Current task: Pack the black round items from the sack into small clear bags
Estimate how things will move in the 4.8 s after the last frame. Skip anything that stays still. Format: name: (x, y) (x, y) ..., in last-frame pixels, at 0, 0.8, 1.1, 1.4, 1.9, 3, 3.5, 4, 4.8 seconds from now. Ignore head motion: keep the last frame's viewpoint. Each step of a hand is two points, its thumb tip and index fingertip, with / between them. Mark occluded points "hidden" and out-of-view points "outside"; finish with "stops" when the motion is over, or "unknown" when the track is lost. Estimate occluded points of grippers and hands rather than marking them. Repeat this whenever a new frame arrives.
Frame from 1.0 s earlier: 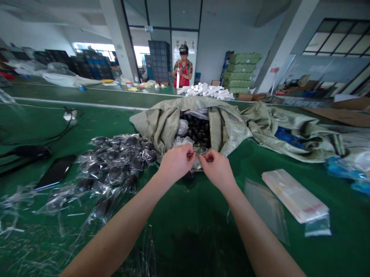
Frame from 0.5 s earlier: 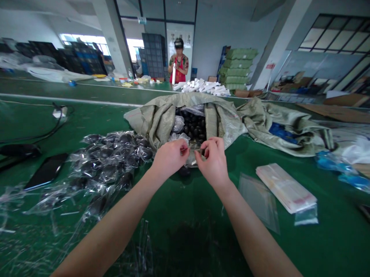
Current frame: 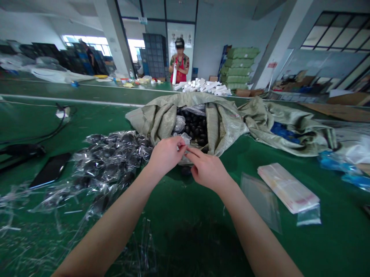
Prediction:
small clear plastic bag: (186, 155) (185, 151) (181, 156) (184, 158) (184, 157) (180, 155) (178, 150) (182, 146) (183, 147)
black round item: (186, 170) (186, 170) (186, 170) (186, 170) (186, 170) (186, 170) (187, 170) (206, 144) (202, 140)
left hand: (184, 146)/(184, 148) (194, 149)/(188, 147) (190, 169)/(194, 149) (187, 177)/(199, 143) (185, 177)/(197, 146) (177, 165)/(184, 147) (175, 161)/(177, 146) (183, 162)/(185, 141) (186, 162)/(186, 139)
right hand: (194, 165)/(186, 155) (194, 164)/(189, 162) (194, 166)/(185, 164) (194, 169)/(185, 170) (192, 171)/(185, 173) (193, 164)/(187, 151) (188, 176)/(185, 167) (206, 141)/(207, 142) (201, 146)/(206, 137)

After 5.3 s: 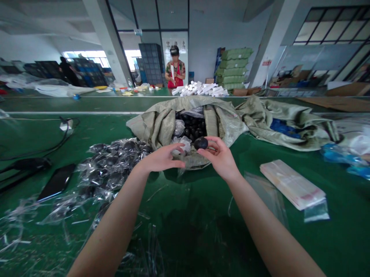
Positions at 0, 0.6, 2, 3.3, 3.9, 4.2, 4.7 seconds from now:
small clear plastic bag: (181, 154) (183, 156) (187, 157) (186, 154) (185, 153) (185, 154) (189, 153)
black round item: (201, 144) (194, 151) (197, 147) (193, 151) stops
left hand: (186, 163)/(187, 146) (191, 157)/(192, 151) (189, 150)/(188, 152) (183, 150)/(184, 151) (184, 148)/(185, 150) stops
right hand: (199, 151)/(204, 140) (195, 159)/(197, 147) (195, 151)/(201, 144) (191, 157)/(196, 148) (189, 157)/(193, 151) (191, 157)/(194, 150) (193, 155)/(194, 151)

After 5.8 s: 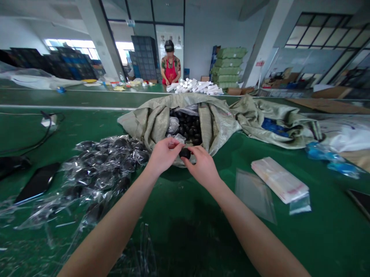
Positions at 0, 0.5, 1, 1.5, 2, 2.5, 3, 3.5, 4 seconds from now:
small clear plastic bag: (183, 155) (184, 156) (180, 158) (174, 160) (170, 157) (163, 163) (171, 166) (178, 163) (180, 164)
black round item: (185, 154) (184, 156) (178, 159) (173, 161) (170, 160) (163, 166) (170, 169) (177, 167) (181, 169)
left hand: (184, 145)/(181, 148) (181, 148)/(175, 156) (179, 145)/(173, 155) (174, 145)/(170, 154) (169, 144)/(170, 151) (168, 143)/(166, 154) (175, 150)/(176, 159) (179, 153)/(180, 160) (179, 155)/(176, 157)
right hand: (184, 158)/(185, 150) (192, 154)/(188, 147) (189, 163)/(186, 157) (183, 166)/(177, 162) (178, 158)/(177, 159) (179, 160)/(177, 162) (185, 159)/(182, 162) (189, 159)/(187, 160) (188, 155)/(189, 151)

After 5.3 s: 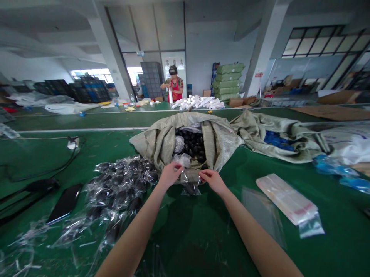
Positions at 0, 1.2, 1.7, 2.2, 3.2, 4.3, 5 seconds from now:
small clear plastic bag: (190, 181) (201, 184) (201, 185) (200, 183) (202, 176) (193, 166) (196, 171)
black round item: (191, 186) (201, 187) (201, 188) (200, 186) (204, 180) (194, 173) (196, 175)
left hand: (184, 167)/(183, 169) (200, 171)/(201, 170) (202, 172)/(200, 172) (194, 164)/(195, 164) (197, 180)/(195, 179) unknown
right hand: (199, 173)/(198, 175) (204, 172)/(200, 172) (204, 172)/(199, 173) (205, 171)/(202, 174) (209, 163)/(208, 163) (199, 174)/(199, 177) (203, 168)/(202, 169)

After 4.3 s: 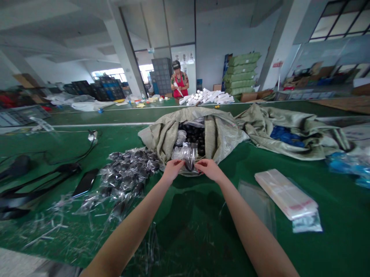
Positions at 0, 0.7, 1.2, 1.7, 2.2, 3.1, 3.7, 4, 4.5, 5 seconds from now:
small clear plastic bag: (190, 157) (193, 163) (191, 172) (190, 173) (193, 177) stops
black round item: (190, 163) (193, 166) (191, 174) (191, 176) (195, 180) stops
right hand: (195, 165)/(195, 167) (199, 160)/(199, 160) (196, 164)/(198, 166) (196, 167)/(198, 168) (202, 172)/(201, 171) (205, 169)/(202, 171) (202, 168)/(202, 172) (202, 168)/(202, 172) (201, 171)/(202, 170) (201, 178)/(204, 172)

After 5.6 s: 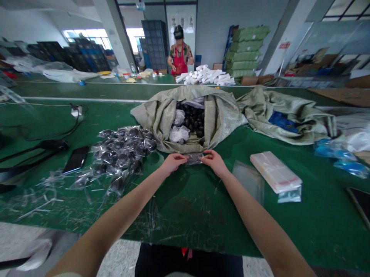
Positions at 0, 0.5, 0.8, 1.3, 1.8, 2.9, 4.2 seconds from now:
small clear plastic bag: (194, 159) (194, 158) (193, 159) (194, 158) (194, 156) (139, 148) hidden
black round item: (194, 159) (194, 159) (193, 159) (194, 159) (194, 156) (139, 149) hidden
left hand: (188, 160)/(186, 161) (188, 161)/(186, 161) (188, 162)/(185, 161) (191, 159)/(188, 161) (190, 157)/(186, 159) (138, 148)/(137, 147) (148, 181)/(161, 164)
right hand: (200, 159)/(204, 153) (200, 160)/(204, 154) (200, 160)/(204, 155) (200, 160)/(203, 155) (202, 158)/(202, 158) (198, 153)/(197, 157) (198, 162)/(199, 154)

